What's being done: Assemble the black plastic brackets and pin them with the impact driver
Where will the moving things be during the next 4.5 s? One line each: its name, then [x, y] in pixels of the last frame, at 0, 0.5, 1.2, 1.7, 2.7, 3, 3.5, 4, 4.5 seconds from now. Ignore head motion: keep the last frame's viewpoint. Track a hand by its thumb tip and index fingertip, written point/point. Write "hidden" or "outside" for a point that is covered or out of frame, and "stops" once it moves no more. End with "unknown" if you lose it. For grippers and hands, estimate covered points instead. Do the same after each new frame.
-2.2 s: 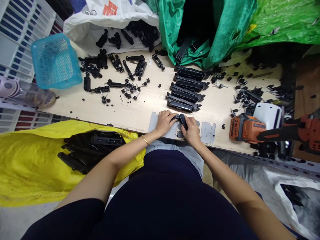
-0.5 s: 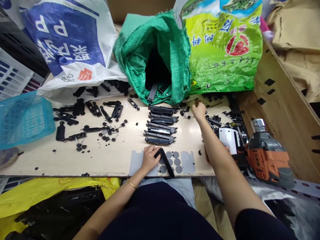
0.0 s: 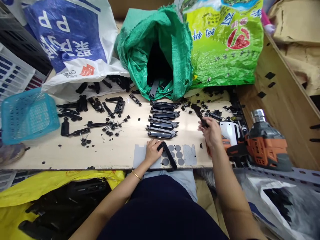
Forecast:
black hinged plastic bracket: [167, 153] [168, 154] [164, 150] [170, 152] [172, 163] [175, 164] [173, 158] [165, 151] [157, 150]
black plastic arm with forked end: [200, 116] [191, 130] [188, 139] [191, 134] [185, 145] [192, 145] [195, 145] [183, 150] [183, 150]
left hand: [162, 146]/[164, 141] [162, 152]/[168, 144] [161, 154]/[161, 148] [172, 159]/[171, 154] [167, 172]/[168, 165] [168, 172]/[170, 166] [165, 164]/[168, 159] [160, 152]/[165, 145] [141, 138]/[145, 133]
right hand: [206, 119]/[202, 117] [194, 138]/[195, 134] [190, 146]/[190, 144] [183, 142]/[185, 144] [179, 147]/[175, 156] [185, 148]/[181, 157] [186, 145]/[179, 152] [189, 142]/[189, 141] [197, 113]/[196, 109]

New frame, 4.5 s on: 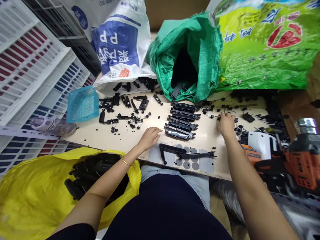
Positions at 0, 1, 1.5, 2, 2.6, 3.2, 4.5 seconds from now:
black hinged plastic bracket: [171, 149] [171, 149] [171, 150] [169, 148] [171, 150] [175, 147] [176, 170]
black plastic arm with forked end: [199, 155] [199, 155] [191, 156] [199, 154] [200, 154] [197, 151] [200, 147]
left hand: [158, 135]/[162, 131] [159, 138]/[157, 134] [159, 148]/[161, 145] [162, 149]/[163, 145] [163, 151]/[165, 146] [173, 151]/[174, 148] [182, 156]/[187, 166]
right hand: [219, 119]/[218, 115] [211, 131]/[210, 129] [192, 150]/[193, 151] [182, 151]/[181, 150] [185, 157]/[179, 150] [192, 157]/[194, 150] [196, 151]/[190, 157]

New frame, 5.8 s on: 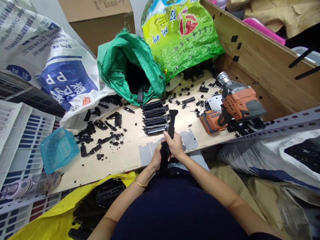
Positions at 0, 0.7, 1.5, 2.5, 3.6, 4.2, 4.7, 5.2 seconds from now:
orange and black impact driver: [233, 107] [233, 107] [233, 107] [233, 107] [233, 107] [235, 106] [181, 97] [151, 95]
black hinged plastic bracket: [165, 155] [172, 140] [164, 159] [165, 136] [175, 148] [155, 140] [161, 137] [161, 137]
black plastic arm with forked end: [171, 124] [182, 121] [175, 162] [169, 133] [182, 144] hidden hidden hidden
left hand: [160, 143]/[170, 145] [183, 160]/[166, 131] [160, 170]/[163, 161] [161, 138]/[164, 131] [182, 155]/[174, 138] [171, 134]/[165, 121] [165, 104]/[154, 100] [165, 104]/[160, 105]
right hand: [163, 131]/[164, 139] [175, 124]/[172, 133] [177, 168]/[183, 163] [164, 145]/[173, 154] [172, 133]/[155, 137] [220, 115]/[221, 106] [170, 101]/[173, 99] [142, 101]/[143, 100]

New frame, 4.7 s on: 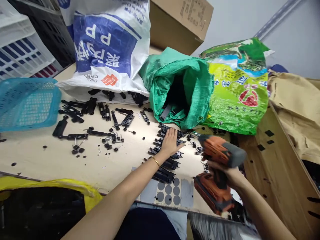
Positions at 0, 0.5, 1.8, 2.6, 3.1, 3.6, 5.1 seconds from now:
orange and black impact driver: [218, 167] [186, 135] [188, 167] [178, 178] [180, 203] [186, 198] [216, 167]
black hinged plastic bracket: [161, 176] [161, 176] [161, 176] [161, 176] [154, 175] [146, 174] [158, 177]
left hand: [184, 144]/[176, 130] [184, 144]/[177, 138] [179, 158]/[176, 156] [175, 169]/[174, 166] unknown
right hand: [207, 164]/[206, 158] [173, 134]/[174, 132] [174, 161]/[175, 161] [162, 175]/[162, 172] [162, 198]/[160, 194] [168, 195]/[161, 183] [196, 163]/[194, 158]

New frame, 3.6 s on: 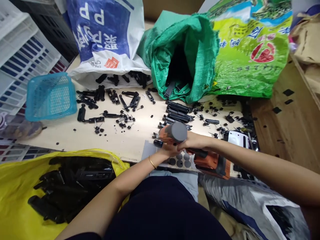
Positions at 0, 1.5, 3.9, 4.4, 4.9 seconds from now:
orange and black impact driver: [195, 148] [225, 125] hidden [269, 166] [271, 164]
black hinged plastic bracket: [159, 143] [170, 143] [170, 144] stops
left hand: [182, 145]/[180, 137] [184, 113]/[182, 104] [176, 145]/[177, 137] [179, 150]/[179, 148] [180, 152]/[180, 148]
right hand: [179, 150]/[172, 143] [205, 128]/[203, 124] unknown

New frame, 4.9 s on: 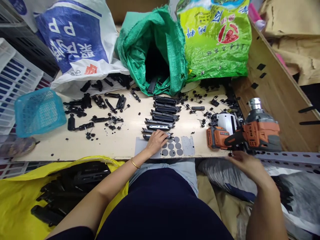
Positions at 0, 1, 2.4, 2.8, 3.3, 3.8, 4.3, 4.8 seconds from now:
black hinged plastic bracket: [157, 136] [160, 129] hidden hidden hidden hidden hidden hidden
bunch of assembled black brackets: [162, 117] [163, 115] [90, 143] [80, 178] [70, 184] stops
left hand: [169, 141]/[169, 138] [155, 127]/[166, 134] [55, 171]/[33, 160] [46, 193]/[7, 212] [76, 145]/[75, 152] [109, 95]/[101, 93] [121, 100]/[120, 98] [123, 103]/[123, 101]

